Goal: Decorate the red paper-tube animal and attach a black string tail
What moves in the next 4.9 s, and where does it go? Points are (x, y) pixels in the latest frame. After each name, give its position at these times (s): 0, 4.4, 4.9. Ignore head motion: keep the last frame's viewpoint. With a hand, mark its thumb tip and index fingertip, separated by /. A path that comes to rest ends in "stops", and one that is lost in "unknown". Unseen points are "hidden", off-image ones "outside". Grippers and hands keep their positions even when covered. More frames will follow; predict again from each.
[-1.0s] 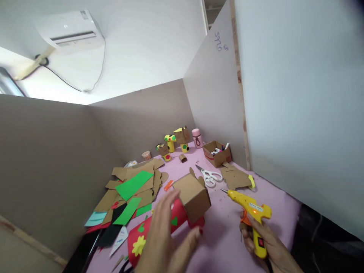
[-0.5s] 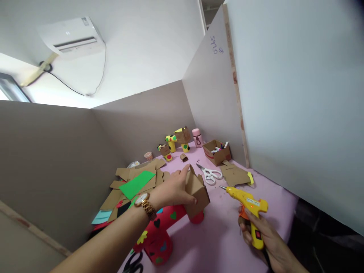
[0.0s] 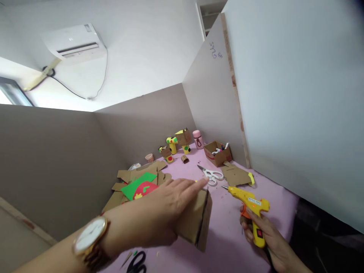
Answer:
red paper-tube animal with cardboard box head: hidden (166, 238) (158, 255)
yellow hot glue gun: (253, 205) (237, 196) (237, 196)
right hand: (245, 207)/(242, 213) outside/(169, 257) (218, 248)/(220, 232)

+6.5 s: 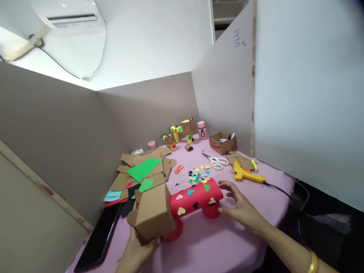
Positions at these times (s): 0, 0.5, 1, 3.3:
left hand: (162, 231)/(144, 207) (163, 233)/(144, 209) (165, 236)/(153, 220) (171, 223)/(163, 218)
right hand: (218, 207)/(218, 186) (218, 201)/(211, 197) (220, 207)/(211, 197) (213, 213)/(208, 191)

